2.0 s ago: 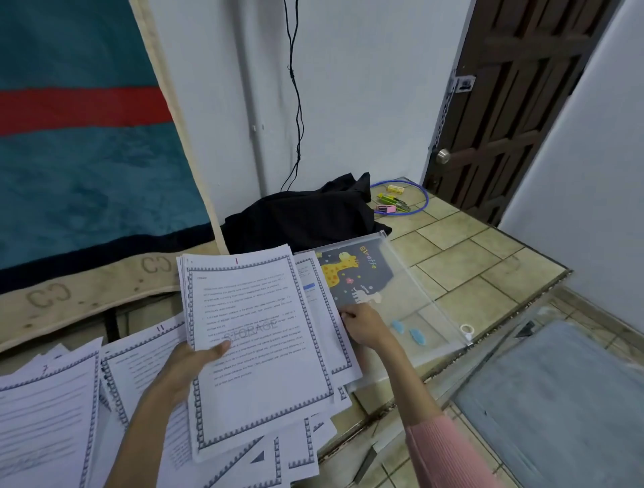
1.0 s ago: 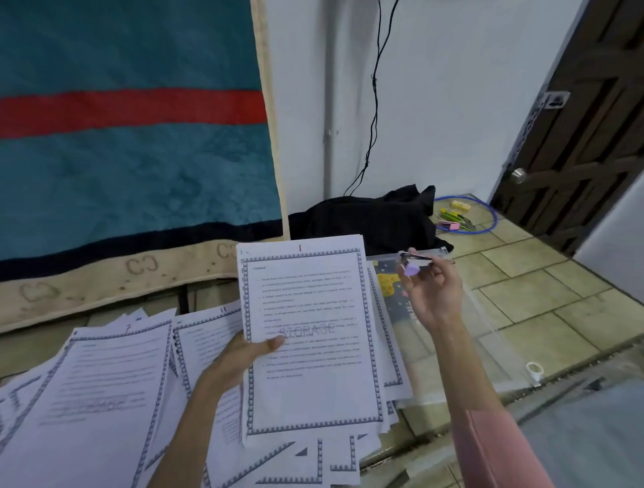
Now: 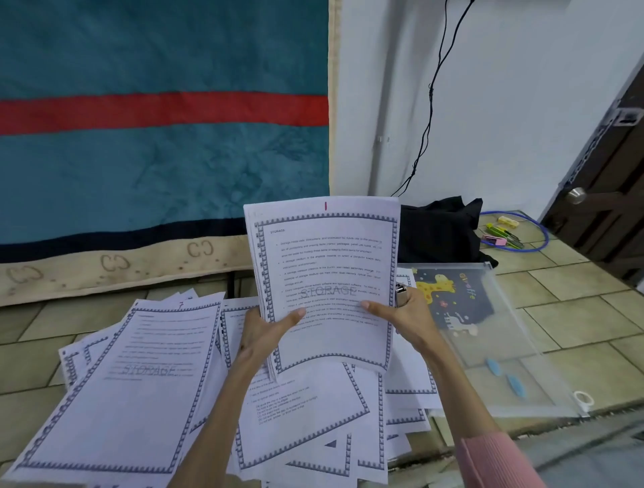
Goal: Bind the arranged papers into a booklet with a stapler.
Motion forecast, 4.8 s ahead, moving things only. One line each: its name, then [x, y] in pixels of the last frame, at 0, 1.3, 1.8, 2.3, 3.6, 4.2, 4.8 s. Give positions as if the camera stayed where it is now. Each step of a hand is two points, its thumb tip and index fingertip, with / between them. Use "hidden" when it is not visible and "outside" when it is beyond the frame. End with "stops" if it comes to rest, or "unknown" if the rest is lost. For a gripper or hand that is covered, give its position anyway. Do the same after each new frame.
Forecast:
stack of bordered pages topped by page 1: [327, 287] [340, 321] [336, 298] [332, 282] [344, 303] [338, 319] [378, 334]
small purple and metal stapler: [401, 295] [420, 274] [419, 253] [406, 275] hidden [459, 289] [373, 192]
left hand: [307, 308]/[294, 296] [287, 240]/[296, 218] [290, 241]/[293, 239] [301, 263]/[295, 257] [290, 260]/[299, 271] [301, 263]/[308, 259] [350, 272]/[351, 264]
right hand: [363, 306]/[365, 296] [374, 277]/[376, 276] [368, 264]/[373, 253] [360, 280]/[366, 275] [367, 288]/[374, 277] [488, 255]/[456, 268] [423, 144]/[366, 185]

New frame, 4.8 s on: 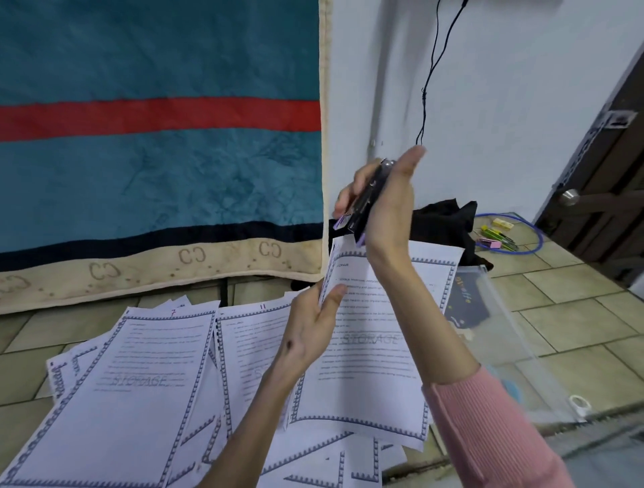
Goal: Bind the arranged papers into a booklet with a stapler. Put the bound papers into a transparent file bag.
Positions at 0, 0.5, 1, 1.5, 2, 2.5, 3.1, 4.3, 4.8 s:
stack of bordered pages topped by page 1: [372, 342] [365, 349] [364, 359] [262, 363] [321, 315] [464, 340] [472, 342] [315, 353] [315, 353]
small purple and metal stapler: [364, 199] [362, 203] [355, 208] [350, 270] [346, 311] [343, 341] stops
text sheet numbered 7: [126, 397] [126, 397] [126, 397] [126, 397] [126, 397] [126, 397] [126, 397] [105, 406] [145, 399]
left hand: [343, 279]/[345, 270] [346, 277]/[346, 265] [345, 285]/[348, 291] [229, 296]/[237, 301] [281, 257]/[284, 260] [413, 341]/[417, 299] [433, 330]/[412, 303] [178, 380]/[172, 359] [63, 382]/[54, 385]
right hand: [414, 150]/[357, 192] [399, 162]/[346, 215] [367, 165]/[346, 226] [340, 293]/[351, 304] [363, 296]/[372, 262] [510, 338]/[494, 309] [454, 326]/[468, 312] [184, 380]/[209, 361] [215, 345]/[228, 318]

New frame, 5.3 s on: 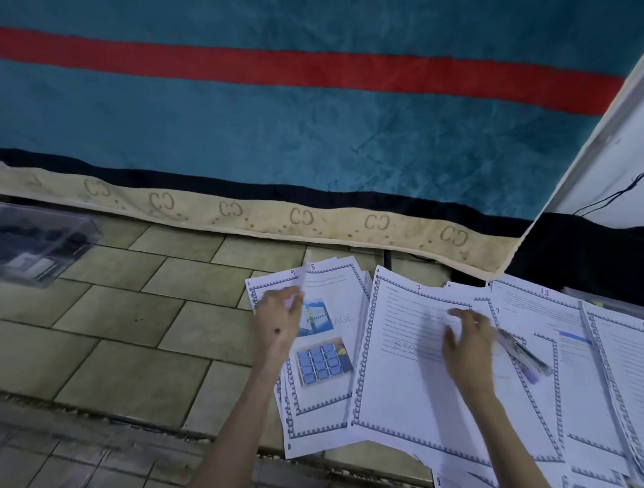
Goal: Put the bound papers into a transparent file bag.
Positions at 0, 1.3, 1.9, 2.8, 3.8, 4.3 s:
small purple and metal stapler: [523, 355] [523, 355] [523, 355] [563, 348] [562, 346] [598, 359]
text sheet numbered 7: [423, 367] [425, 361] [425, 365] [352, 285] stops
text sheet numbered 11: [513, 397] [513, 397] [513, 397] [488, 380] [357, 346] [342, 341]
memory card picture sheet numbered 8: [287, 402] [276, 336] [251, 340] stops
picture sheet numbered 15: [324, 342] [325, 345] [324, 341] [426, 329] stops
left hand: [297, 290]/[298, 289] [254, 290]/[257, 300] [356, 310]/[340, 305] [418, 316]/[400, 322] [312, 292]/[293, 284] [438, 332]/[419, 322]
right hand: [447, 335]/[448, 319] [335, 298]/[343, 276] [420, 322]/[428, 312] [571, 370]/[573, 345] [579, 365]/[568, 340] [596, 363]/[595, 356]

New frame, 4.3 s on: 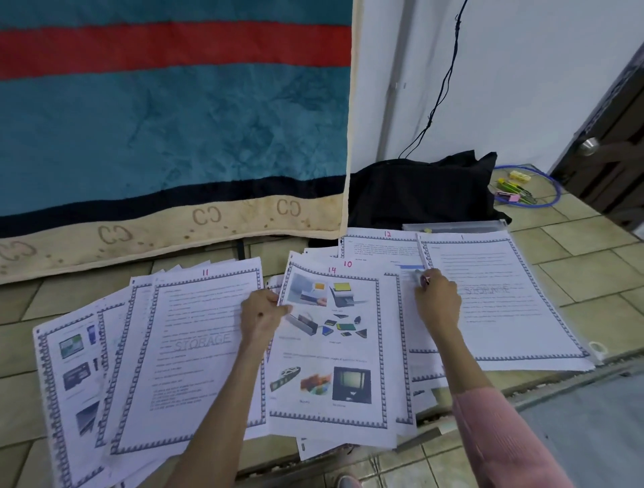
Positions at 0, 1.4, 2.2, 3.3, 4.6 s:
picture sheet numbered 14: [330, 350] [191, 349] [172, 367] stops
mostly blank sheet numbered 10: [395, 342] [413, 319] [422, 320] stops
text sheet numbered 6: hidden [325, 319] [333, 340] [187, 332] [314, 264]
sheet with blue bar numbered 12: [397, 264] [397, 264] [397, 264] [307, 349] [290, 384]
picture sheet numbered 13: hidden [321, 419] [321, 419] [321, 419] [327, 440]
left hand: [294, 305]/[278, 301] [208, 296]/[195, 286] [335, 306]/[326, 294] [130, 308]/[126, 307] [266, 347]/[278, 337]
right hand: [424, 283]/[424, 277] [465, 288]/[470, 260] [412, 284]/[419, 267] [300, 323]/[297, 315] [348, 282]/[340, 288]

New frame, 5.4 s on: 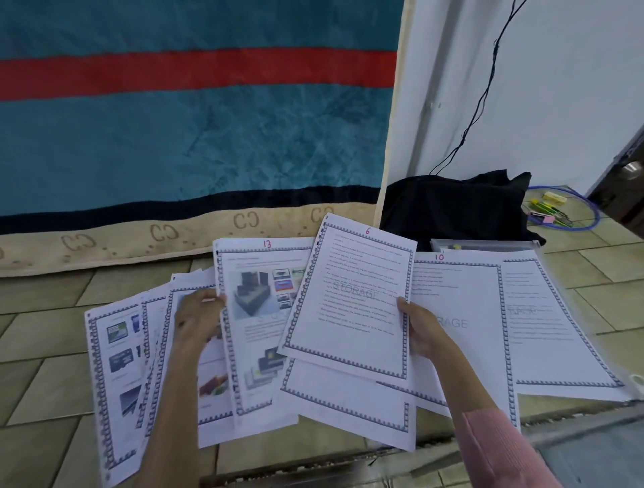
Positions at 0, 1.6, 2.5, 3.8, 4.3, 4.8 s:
text sheet numbered 7: hidden hidden hidden [164, 329] [68, 238] [295, 333]
picture sheet numbered 14: [206, 377] hidden [195, 360] [127, 366] [136, 371] [167, 350]
text sheet numbered 6: [352, 297] [384, 259] [378, 334] [375, 333] [375, 333] [400, 332]
picture sheet numbered 13: [264, 332] [240, 318] [273, 345] stops
left hand: [223, 299]/[226, 298] [196, 269]/[199, 268] [169, 338]/[159, 338] [170, 315]/[160, 319] [13, 205]/[18, 199] [265, 314]/[268, 308]
right hand: [397, 301]/[384, 300] [385, 293]/[390, 293] [330, 291]/[327, 275] [222, 317]/[252, 267] [246, 307]/[247, 301] [410, 306]/[436, 300]

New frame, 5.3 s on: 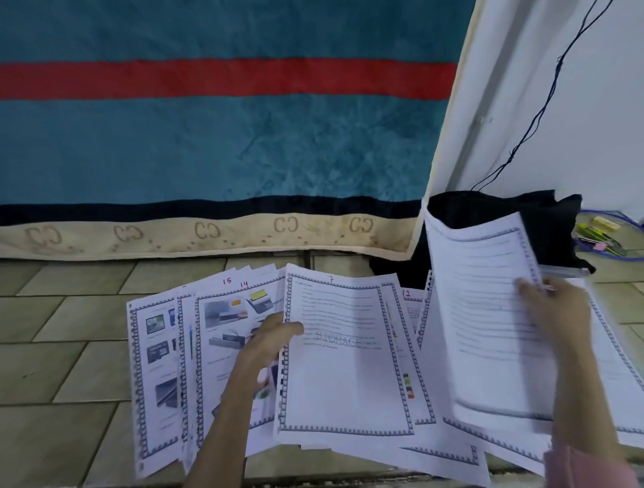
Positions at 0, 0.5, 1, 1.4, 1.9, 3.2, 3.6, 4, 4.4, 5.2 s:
text sheet numbered 7: [342, 352] [361, 302] [421, 425] [399, 290] [384, 336] [384, 336] [384, 336] [384, 336] [384, 336] [406, 293]
picture sheet numbered 14: [231, 352] [231, 352] [231, 352] [231, 352] [231, 352] [230, 334] [220, 344] [233, 341] [231, 338] [228, 332]
text sheet numbered 6: [493, 317] [428, 345] [456, 350] [467, 340] [462, 359] [462, 359] [462, 359] [462, 359] [468, 368] [473, 332]
sheet with blue bar numbered 12: [443, 438] [443, 438] [443, 438] [443, 438] [443, 438] [301, 349] [296, 322] [296, 322] [296, 322] hidden
picture sheet numbered 13: [408, 367] [408, 367] [363, 352] [344, 336] [349, 351] [365, 338] stops
memory card picture sheet numbered 8: [159, 377] [159, 377] [159, 377] [159, 377] [159, 377] [159, 377] [160, 358] [85, 261] [289, 302] [321, 341]
left hand: [304, 331]/[309, 321] [335, 305]/[338, 306] [349, 329]/[343, 333] [307, 319]/[303, 313] [308, 308]/[297, 333] [217, 299]/[204, 314] [160, 338]/[149, 343] [32, 199]/[24, 191] [243, 257]/[240, 256] [283, 303]/[279, 302]
right hand: [511, 277]/[520, 287] [462, 314]/[480, 310] [495, 323]/[505, 329] [491, 314]/[510, 328] [401, 291]/[398, 277] [282, 317]/[285, 294] [239, 391]/[233, 353] [239, 368]/[236, 354] [428, 301]/[425, 290] [500, 298]/[504, 299]

